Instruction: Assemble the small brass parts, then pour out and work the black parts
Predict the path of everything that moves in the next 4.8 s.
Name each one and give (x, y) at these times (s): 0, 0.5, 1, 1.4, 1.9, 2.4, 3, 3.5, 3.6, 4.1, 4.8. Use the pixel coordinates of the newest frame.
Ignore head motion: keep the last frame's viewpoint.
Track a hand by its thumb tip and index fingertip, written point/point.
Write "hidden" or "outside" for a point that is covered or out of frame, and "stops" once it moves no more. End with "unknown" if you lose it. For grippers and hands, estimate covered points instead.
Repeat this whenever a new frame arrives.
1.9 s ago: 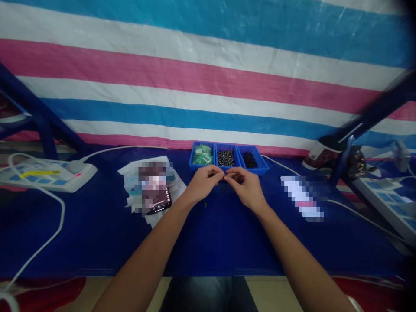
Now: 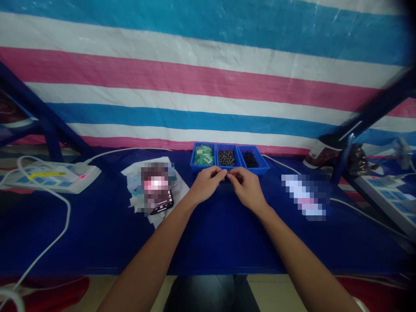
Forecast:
blue plastic bin: (252, 159) (252, 159) (252, 159) (252, 159) (252, 159) (249, 158) (264, 161) (238, 179) (231, 181) stops
pile of small black parts: (250, 159) (250, 159) (250, 159) (250, 159) (250, 159) (248, 159) (263, 160) (230, 178) (225, 180) (229, 185) (227, 183)
left hand: (226, 170)/(225, 178) (228, 173)/(227, 181) (216, 160)/(217, 171) (217, 167)/(217, 170) (216, 171)/(215, 162) (219, 174)/(216, 164) (221, 167)/(216, 157) (213, 159)/(219, 159) (209, 159)/(215, 160) (210, 168)/(213, 165) (208, 165)/(214, 169)
right hand: (230, 175)/(228, 176) (229, 178)/(224, 171) (231, 172)/(232, 170) (234, 176)/(237, 182) (252, 166)/(256, 160) (256, 161)/(265, 157) (282, 162)/(283, 157) (255, 166)/(252, 161) (249, 167)/(245, 163) (248, 162)/(241, 166) (249, 165)/(240, 168)

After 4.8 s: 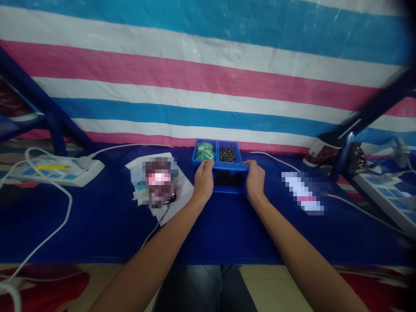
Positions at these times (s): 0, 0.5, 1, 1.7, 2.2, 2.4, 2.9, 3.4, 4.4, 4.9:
pile of small black parts: (228, 179) (228, 180) (228, 183) (228, 185) (228, 186) (228, 188) (228, 190) (229, 192) (232, 204) (232, 204)
left hand: (210, 160)/(216, 165) (208, 166)/(215, 165) (209, 166)/(216, 166) (211, 169)/(215, 169) (212, 170)/(216, 169) (212, 171)/(215, 169) (211, 172)/(217, 168) (211, 173)/(216, 170) (214, 178)/(219, 170) (217, 182)/(221, 168)
right hand: (250, 161)/(241, 165) (247, 166)/(239, 168) (248, 168)/(239, 164) (247, 170)/(241, 169) (248, 171)/(242, 170) (248, 171)/(242, 170) (249, 172)/(242, 170) (249, 173)/(242, 169) (254, 177)/(246, 171) (262, 180)/(252, 171)

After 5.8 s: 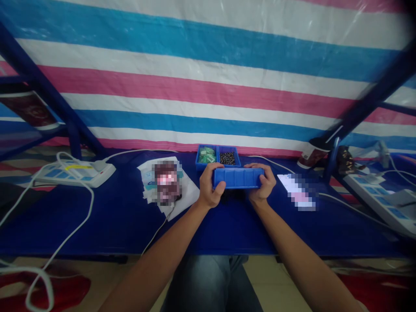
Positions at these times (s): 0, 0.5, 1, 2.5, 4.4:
blue plastic bin: (238, 178) (238, 177) (227, 169) (256, 158) hidden
left hand: (225, 183)/(224, 168) (222, 179)/(223, 167) (205, 170)/(209, 163) (230, 181)/(225, 176) (227, 180)/(223, 171)
right hand: (261, 177)/(252, 169) (260, 176)/(253, 167) (248, 177)/(247, 154) (270, 159)/(261, 167) unknown

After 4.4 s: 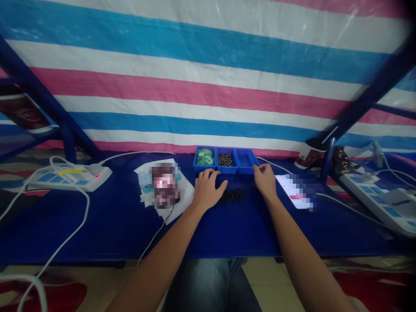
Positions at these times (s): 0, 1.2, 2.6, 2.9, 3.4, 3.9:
left hand: (226, 181)/(221, 173) (235, 194)/(230, 190) (228, 180)/(228, 178) (226, 176)/(226, 168) (223, 177)/(223, 167) (223, 179)/(225, 177)

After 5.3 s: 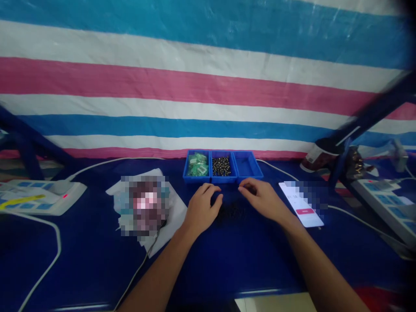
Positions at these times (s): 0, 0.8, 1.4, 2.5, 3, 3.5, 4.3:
left hand: (221, 195)/(223, 192) (223, 198)/(227, 196) (235, 217)/(232, 202) (227, 202)/(228, 199) (227, 202)/(227, 200) (229, 203)/(228, 201) (220, 199)/(226, 189)
right hand: (242, 189)/(240, 189) (249, 207)/(244, 210) (243, 209)/(245, 213) (245, 207)/(240, 202) (241, 211)/(234, 206) (242, 211)/(235, 206) (231, 192)/(229, 194)

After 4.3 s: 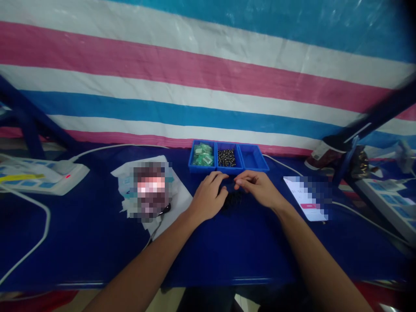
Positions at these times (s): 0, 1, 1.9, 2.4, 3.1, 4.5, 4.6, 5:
left hand: (225, 187)/(230, 178) (230, 186)/(233, 185) (224, 181)/(226, 182) (223, 188)/(228, 183) (221, 189)/(229, 183) stops
right hand: (236, 180)/(234, 182) (236, 176)/(238, 190) (244, 176)/(244, 178) (231, 180)/(230, 179) (254, 181)/(251, 184) (234, 185)/(232, 182) (236, 183)/(233, 183) (236, 182)/(235, 190)

